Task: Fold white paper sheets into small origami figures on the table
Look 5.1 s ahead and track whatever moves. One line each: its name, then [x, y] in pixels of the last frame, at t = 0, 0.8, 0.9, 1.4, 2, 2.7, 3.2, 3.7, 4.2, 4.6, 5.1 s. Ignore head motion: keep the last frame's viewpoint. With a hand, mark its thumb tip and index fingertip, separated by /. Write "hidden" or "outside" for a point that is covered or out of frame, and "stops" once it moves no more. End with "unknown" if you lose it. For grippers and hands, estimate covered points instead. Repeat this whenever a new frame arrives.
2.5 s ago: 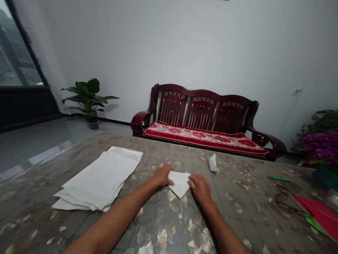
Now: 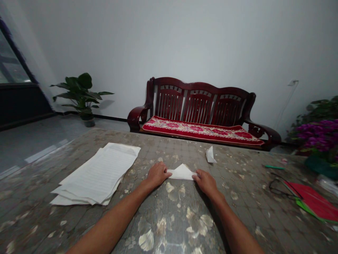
left hand: [169, 173]/[165, 175] [168, 174]/[166, 175] [167, 173]/[166, 175] [165, 174]/[165, 175] [171, 175]/[177, 168] [178, 191]/[184, 179] [182, 193]/[186, 178] [174, 190]/[178, 176] [171, 184]/[173, 172] [184, 190]/[185, 176] [179, 189]/[181, 175]
right hand: [195, 176]/[196, 177] [195, 176]/[195, 173] [195, 176]/[195, 172] [195, 176]/[194, 171] [195, 176]/[196, 168] [199, 175]/[199, 166] [179, 180]/[179, 168] [188, 183]/[189, 172] [192, 184]/[193, 172] [193, 181]/[195, 172] [183, 183]/[184, 172]

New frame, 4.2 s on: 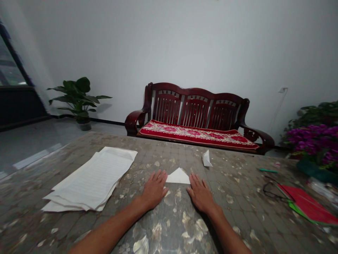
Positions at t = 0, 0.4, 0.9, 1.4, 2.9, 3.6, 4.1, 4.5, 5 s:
left hand: [168, 189]/[169, 176] [180, 195]/[182, 180] [175, 194]/[178, 179] [166, 178]/[167, 169] [180, 183]/[183, 181] [187, 184]/[185, 183] [185, 182]/[185, 180] [186, 183]/[186, 173] [186, 183]/[189, 178]
right hand: [188, 188]/[189, 177] [190, 185]/[191, 176] [179, 188]/[180, 176] [196, 185]/[197, 175] [192, 185]/[190, 177] [194, 183]/[192, 177] [194, 184]/[190, 184] stops

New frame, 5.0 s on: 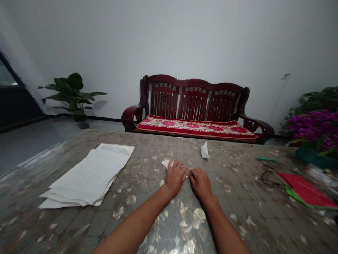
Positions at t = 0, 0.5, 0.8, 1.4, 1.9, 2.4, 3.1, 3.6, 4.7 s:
left hand: [184, 175]/[187, 170] [178, 172]/[179, 173] [169, 165]/[171, 165] [158, 157]/[160, 156] [170, 174]/[172, 169] [170, 173]/[173, 168] [170, 173]/[176, 169] [170, 173]/[176, 170] [174, 174]/[180, 169]
right hand: [192, 175]/[189, 176] [192, 177]/[187, 176] [191, 177]/[187, 176] [191, 176]/[187, 176] [191, 173]/[190, 175] [193, 173]/[191, 169] [184, 164]/[185, 165] [184, 160]/[183, 163] [193, 183]/[187, 172]

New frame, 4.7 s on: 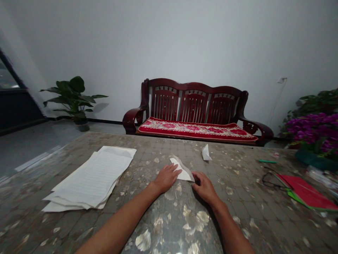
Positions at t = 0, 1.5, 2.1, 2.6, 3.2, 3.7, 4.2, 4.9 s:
white paper sheet being folded: [182, 171] [181, 170] [182, 172] [181, 174] [179, 179] [178, 180] [180, 176] [178, 176]
left hand: [176, 177]/[182, 172] [182, 180]/[186, 176] [180, 174]/[181, 173] [181, 179]/[181, 169] [179, 185]/[181, 173] [178, 176]/[180, 171] [175, 173]/[176, 164] [175, 185]/[179, 177]
right hand: [195, 185]/[189, 174] [196, 185]/[189, 181] [192, 181]/[190, 183] [191, 181]/[190, 184] [192, 182]/[190, 180] [195, 184]/[187, 179] [198, 177]/[195, 173] [195, 184]/[189, 178]

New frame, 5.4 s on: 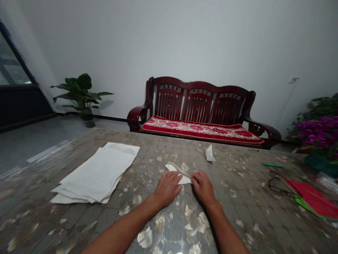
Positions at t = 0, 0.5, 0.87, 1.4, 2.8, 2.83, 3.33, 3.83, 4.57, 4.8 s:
white paper sheet being folded: [180, 174] [180, 174] [180, 174] [178, 175] [173, 165] [173, 164] [173, 166] stops
left hand: [181, 187]/[183, 178] [177, 181]/[178, 175] [180, 183]/[182, 172] [178, 173]/[178, 164] [176, 166]/[172, 158] [175, 167]/[172, 158] [173, 166]/[171, 158] [169, 164]/[166, 156] [172, 176]/[173, 172] [173, 176]/[175, 168]
right hand: [193, 178]/[189, 176] [195, 184]/[188, 182] [193, 186]/[188, 184] [180, 192]/[182, 177] [180, 160]/[180, 154] [178, 159]/[178, 153] [174, 167]/[177, 161] [179, 171]/[181, 162] unknown

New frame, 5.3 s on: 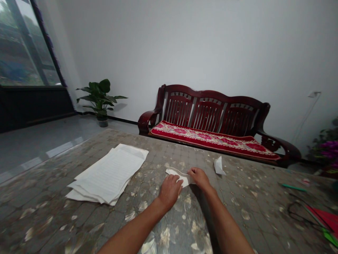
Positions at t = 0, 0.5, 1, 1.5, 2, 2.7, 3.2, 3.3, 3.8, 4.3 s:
left hand: [181, 187]/[183, 183] [179, 188]/[181, 185] [180, 179]/[180, 176] [180, 175]/[181, 181] [183, 176]/[182, 183] [183, 176]/[183, 181] [185, 178]/[184, 182] [185, 180]/[183, 182] [185, 178]/[181, 179] [183, 181]/[180, 180]
right hand: [189, 172]/[189, 177] [188, 180]/[189, 177] [185, 180]/[184, 182] [181, 185]/[181, 179] [183, 183]/[183, 178] [184, 183]/[183, 174] [184, 184]/[184, 173] [184, 184]/[184, 173] [184, 182]/[186, 172] [186, 181]/[184, 172]

